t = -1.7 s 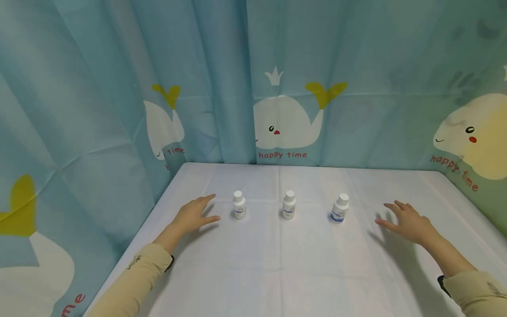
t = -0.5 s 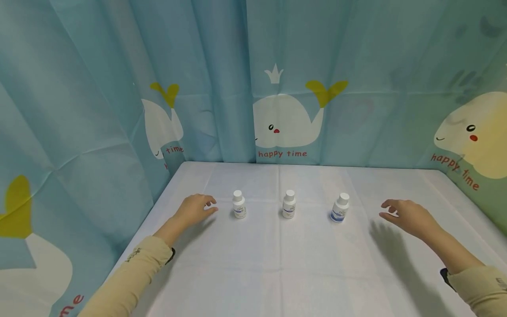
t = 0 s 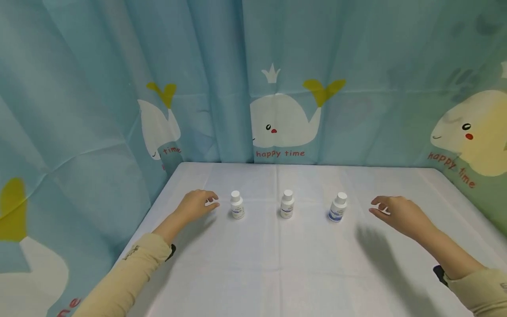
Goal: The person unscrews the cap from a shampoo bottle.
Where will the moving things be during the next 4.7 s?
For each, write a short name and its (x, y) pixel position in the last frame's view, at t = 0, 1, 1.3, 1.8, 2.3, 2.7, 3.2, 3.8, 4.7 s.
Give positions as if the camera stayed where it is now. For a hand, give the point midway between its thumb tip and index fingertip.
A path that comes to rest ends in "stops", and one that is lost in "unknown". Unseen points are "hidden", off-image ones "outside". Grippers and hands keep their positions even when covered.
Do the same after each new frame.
left hand: (216, 204) (222, 192) (224, 192) (230, 191) (233, 189) (233, 188) (235, 185) (235, 187) (238, 195)
right hand: (371, 211) (334, 217) (316, 223) (293, 226) (269, 226) (253, 222) (245, 204) (241, 200) (235, 205)

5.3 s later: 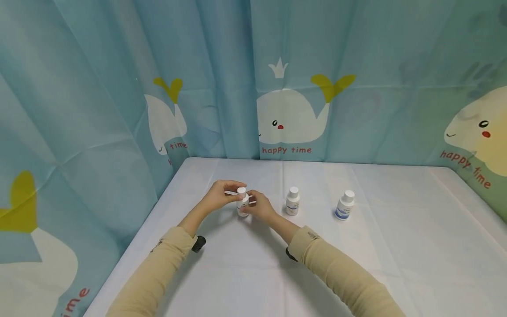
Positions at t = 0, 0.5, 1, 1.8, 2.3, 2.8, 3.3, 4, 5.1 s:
small white shampoo bottle: (243, 204) (247, 209) (256, 210) (275, 209) (287, 215) (293, 221) (295, 225) (298, 216) (296, 216)
white bottle cap: (242, 191) (247, 194) (255, 194) (271, 191) (278, 196) (283, 200) (286, 203) (289, 197) (287, 194)
left hand: (244, 192) (248, 195) (257, 196) (274, 193) (281, 197) (288, 200) (289, 201) (292, 196) (293, 189)
right hand: (241, 203) (245, 207) (253, 208) (271, 208) (283, 214) (289, 218) (290, 219) (292, 212) (291, 212)

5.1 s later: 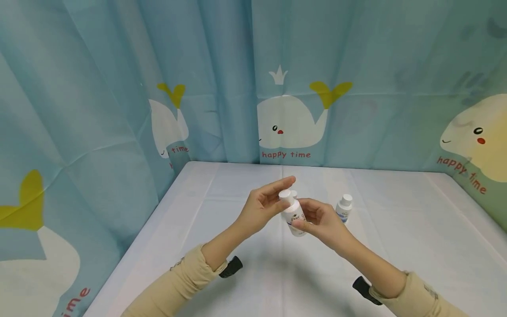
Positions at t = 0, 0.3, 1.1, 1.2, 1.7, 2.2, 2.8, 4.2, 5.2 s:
left hand: (292, 190) (289, 196) (289, 195) (289, 195) (290, 194) (291, 187) (290, 197) (290, 202) (293, 195)

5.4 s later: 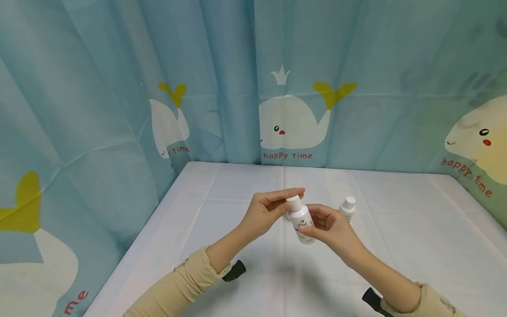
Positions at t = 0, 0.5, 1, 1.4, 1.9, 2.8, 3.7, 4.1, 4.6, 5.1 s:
white bottle cap: (295, 202) (293, 198) (292, 197) (294, 201) (292, 203) (289, 200) (289, 202) (290, 205) (286, 205) (283, 208)
left hand: (298, 199) (300, 200) (304, 197) (298, 195) (296, 202) (291, 191) (291, 202) (290, 201) (289, 204) (285, 206)
right hand: (298, 220) (298, 221) (297, 220) (299, 222) (298, 223) (295, 222) (295, 224) (294, 225) (293, 227) (291, 229)

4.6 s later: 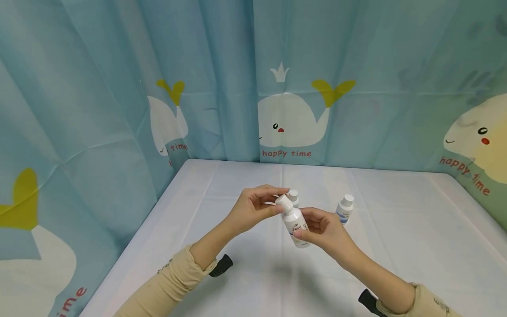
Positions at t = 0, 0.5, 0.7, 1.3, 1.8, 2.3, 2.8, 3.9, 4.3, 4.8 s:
small white shampoo bottle: (296, 226) (294, 228) (294, 228) (294, 229) (294, 228) (293, 226) (291, 226) (283, 226) (275, 225) (267, 223)
white bottle cap: (284, 203) (282, 205) (281, 205) (280, 206) (275, 205) (270, 212) (263, 215) (249, 227) (245, 229) (241, 236)
left hand: (288, 201) (283, 203) (283, 203) (280, 205) (278, 206) (275, 213) (266, 219) (253, 230) (248, 233) (243, 239)
right hand: (292, 224) (290, 227) (289, 227) (290, 228) (290, 226) (289, 226) (286, 223) (279, 229) (271, 228) (264, 227)

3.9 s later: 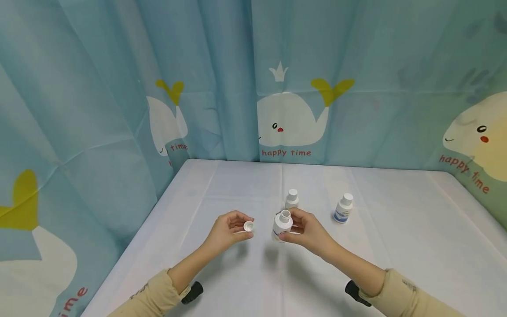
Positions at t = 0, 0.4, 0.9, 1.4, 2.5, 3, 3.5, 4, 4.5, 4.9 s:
small white shampoo bottle: (282, 225) (275, 225) (267, 223) (256, 216) (247, 207) (245, 207) stops
white bottle cap: (249, 226) (245, 229) (241, 236) (239, 240) (238, 245) stops
left hand: (253, 230) (247, 232) (243, 239) (240, 243) (240, 248) stops
right hand: (278, 228) (271, 228) (263, 226) (253, 219) (244, 206) (242, 206) (241, 205) (242, 205) (244, 207) (248, 210)

